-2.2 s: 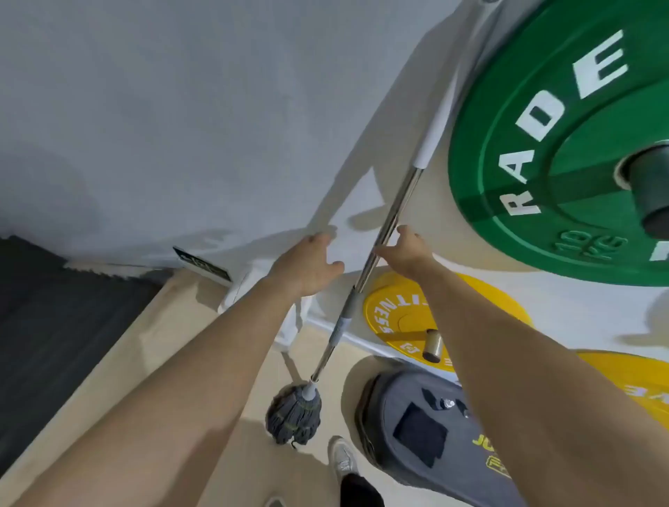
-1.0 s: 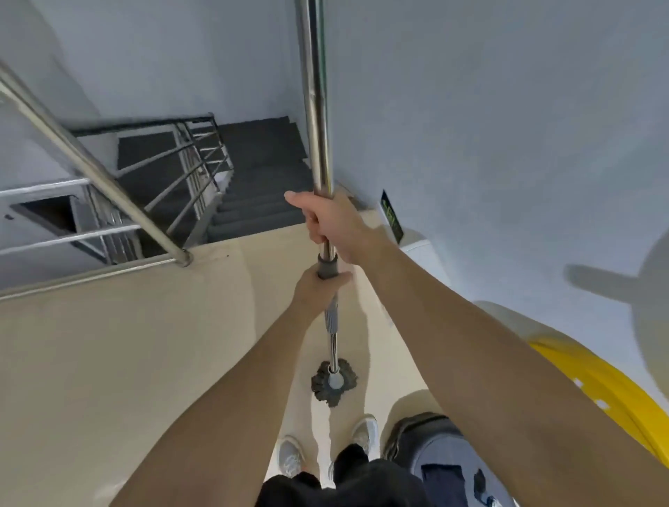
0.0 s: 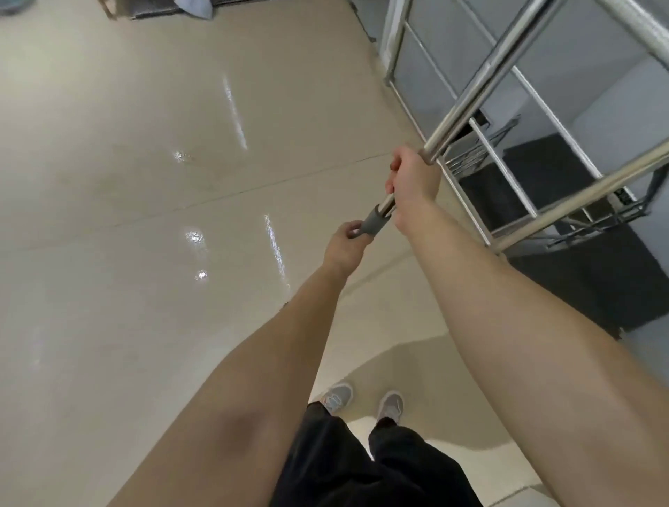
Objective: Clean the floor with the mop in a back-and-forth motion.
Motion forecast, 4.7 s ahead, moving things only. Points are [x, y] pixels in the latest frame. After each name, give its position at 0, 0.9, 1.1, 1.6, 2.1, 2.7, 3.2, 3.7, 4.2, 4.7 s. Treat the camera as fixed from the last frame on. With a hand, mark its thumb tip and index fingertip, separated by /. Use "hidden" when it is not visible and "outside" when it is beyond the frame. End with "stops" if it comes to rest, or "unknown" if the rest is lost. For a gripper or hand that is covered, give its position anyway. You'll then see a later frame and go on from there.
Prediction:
string mop with steel handle: [375, 221] [404, 317] [390, 349] [263, 328] [248, 372] [404, 416] [376, 406] [217, 373] [192, 362] [195, 342]
right hand: [392, 161]/[400, 169] [403, 300]/[406, 300] [402, 359]/[410, 363] [259, 334]/[270, 340] [259, 377]/[273, 388] [423, 427]/[441, 429] [387, 415]/[403, 420] [213, 383]/[224, 391] [191, 369]/[211, 375] [187, 338]/[199, 347]

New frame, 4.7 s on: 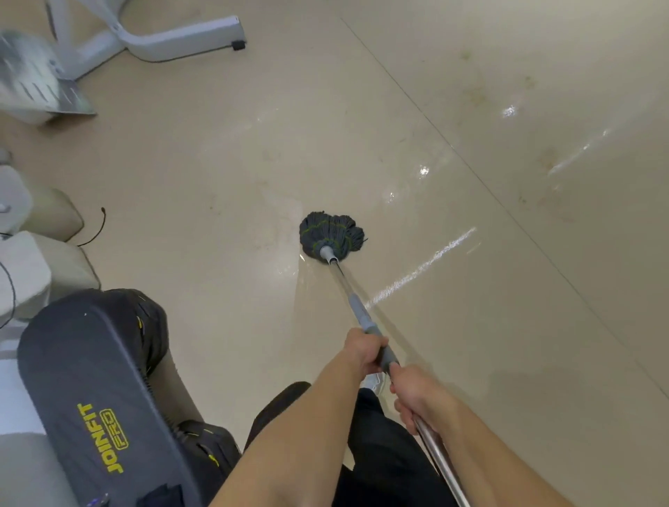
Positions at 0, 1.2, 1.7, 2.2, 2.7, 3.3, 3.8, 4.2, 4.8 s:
string mop with steel handle: [386, 356] [322, 152] [428, 223] [304, 173] [201, 173] [325, 225] [289, 201] [193, 150] [268, 148]
left hand: [388, 346]/[381, 343] [325, 146]/[319, 155] [421, 221]/[417, 223] [301, 170]/[298, 175] [200, 170]/[204, 178] [321, 223]/[320, 225] [287, 198]/[290, 204] [199, 146]/[203, 153] [271, 150]/[270, 152]
right hand: [397, 368]/[394, 393] [337, 156]/[334, 165] [472, 235]/[454, 232] [319, 167]/[316, 177] [218, 180]/[218, 183] [335, 225]/[343, 232] [286, 202]/[296, 210] [193, 151]/[190, 154] [269, 155]/[271, 156]

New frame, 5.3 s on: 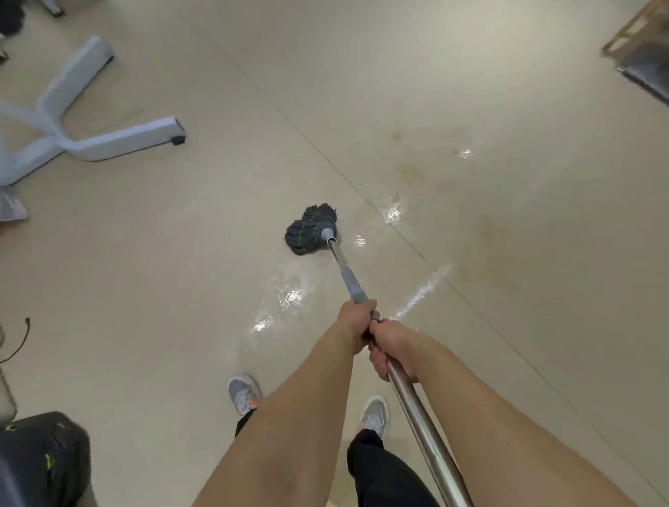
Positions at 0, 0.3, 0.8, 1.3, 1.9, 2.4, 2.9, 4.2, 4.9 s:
string mop with steel handle: [372, 315] [495, 360] [504, 315] [465, 169] [452, 196] [465, 273] [450, 155] [417, 167] [405, 135]
left hand: [375, 306]/[374, 309] [495, 356]/[490, 352] [505, 315]/[501, 311] [468, 169]/[464, 171] [452, 197]/[450, 200] [465, 274]/[459, 280] [451, 160]/[448, 167] [418, 168]/[414, 176] [407, 137]/[400, 149]
right hand: [374, 328]/[370, 345] [503, 372]/[497, 393] [497, 323]/[496, 337] [457, 173]/[463, 170] [454, 197]/[453, 202] [473, 271]/[474, 285] [450, 150]/[455, 155] [420, 165]/[419, 180] [405, 126]/[406, 135]

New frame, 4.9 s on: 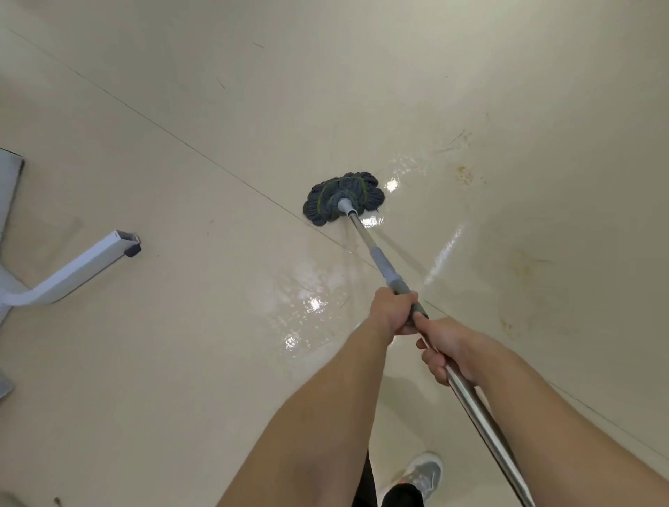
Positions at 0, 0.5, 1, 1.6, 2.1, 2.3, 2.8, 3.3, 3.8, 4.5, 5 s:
string mop with steel handle: [415, 308] [400, 227] [475, 406] [578, 448] [571, 175] [558, 150] [578, 249] outside outside outside [634, 368]
left hand: [416, 296]/[408, 302] [402, 218]/[397, 226] [485, 389]/[464, 387] [586, 432]/[559, 428] [579, 169]/[558, 179] [568, 142]/[550, 153] [581, 246]/[562, 246] outside outside [615, 501]/[586, 480] [644, 359]/[614, 348]
right hand: [414, 316]/[423, 344] [401, 227]/[403, 247] [486, 419]/[483, 459] [594, 454]/[600, 506] [581, 166]/[579, 188] [570, 140]/[567, 160] [592, 247]/[596, 275] outside outside outside [658, 374]/[644, 404]

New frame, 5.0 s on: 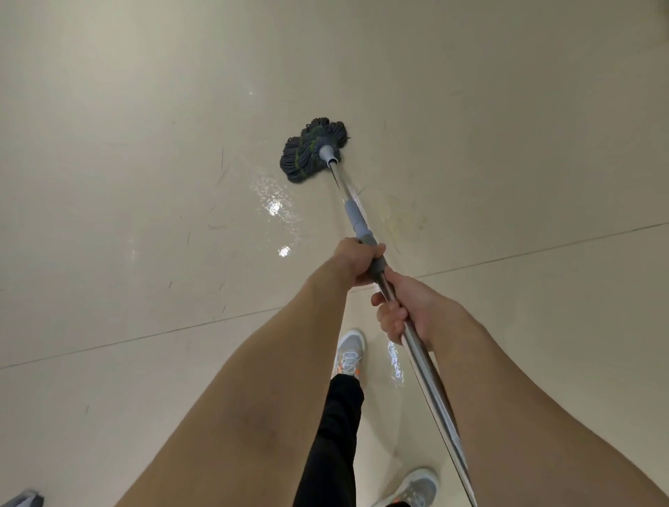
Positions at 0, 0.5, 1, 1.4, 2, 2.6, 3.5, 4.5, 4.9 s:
string mop with steel handle: [376, 266] [501, 487] outside [473, 298] [460, 281] outside [576, 121] outside [567, 275]
left hand: [387, 247]/[375, 251] [504, 455]/[484, 445] outside [477, 281]/[461, 281] [462, 266]/[453, 268] outside [576, 112]/[557, 121] outside/[664, 360] [549, 264]/[552, 268]
right hand: [378, 263]/[380, 301] outside outside [483, 294]/[483, 338] [467, 278]/[471, 320] outside [589, 105]/[590, 134] outside [577, 278]/[621, 317]

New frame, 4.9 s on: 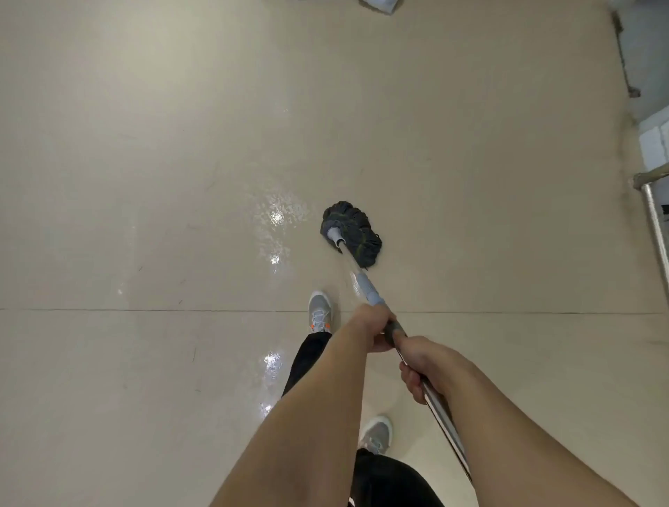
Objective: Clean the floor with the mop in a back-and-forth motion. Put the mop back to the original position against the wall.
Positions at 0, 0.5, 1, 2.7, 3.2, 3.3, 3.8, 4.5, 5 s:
string mop with steel handle: [393, 329] [278, 157] [266, 192] outside hidden hidden hidden hidden hidden
left hand: [393, 319]/[393, 323] [282, 157]/[282, 163] [270, 190]/[273, 198] unknown
right hand: [393, 333]/[403, 367] [273, 151]/[275, 178] [263, 191]/[270, 206] outside unknown

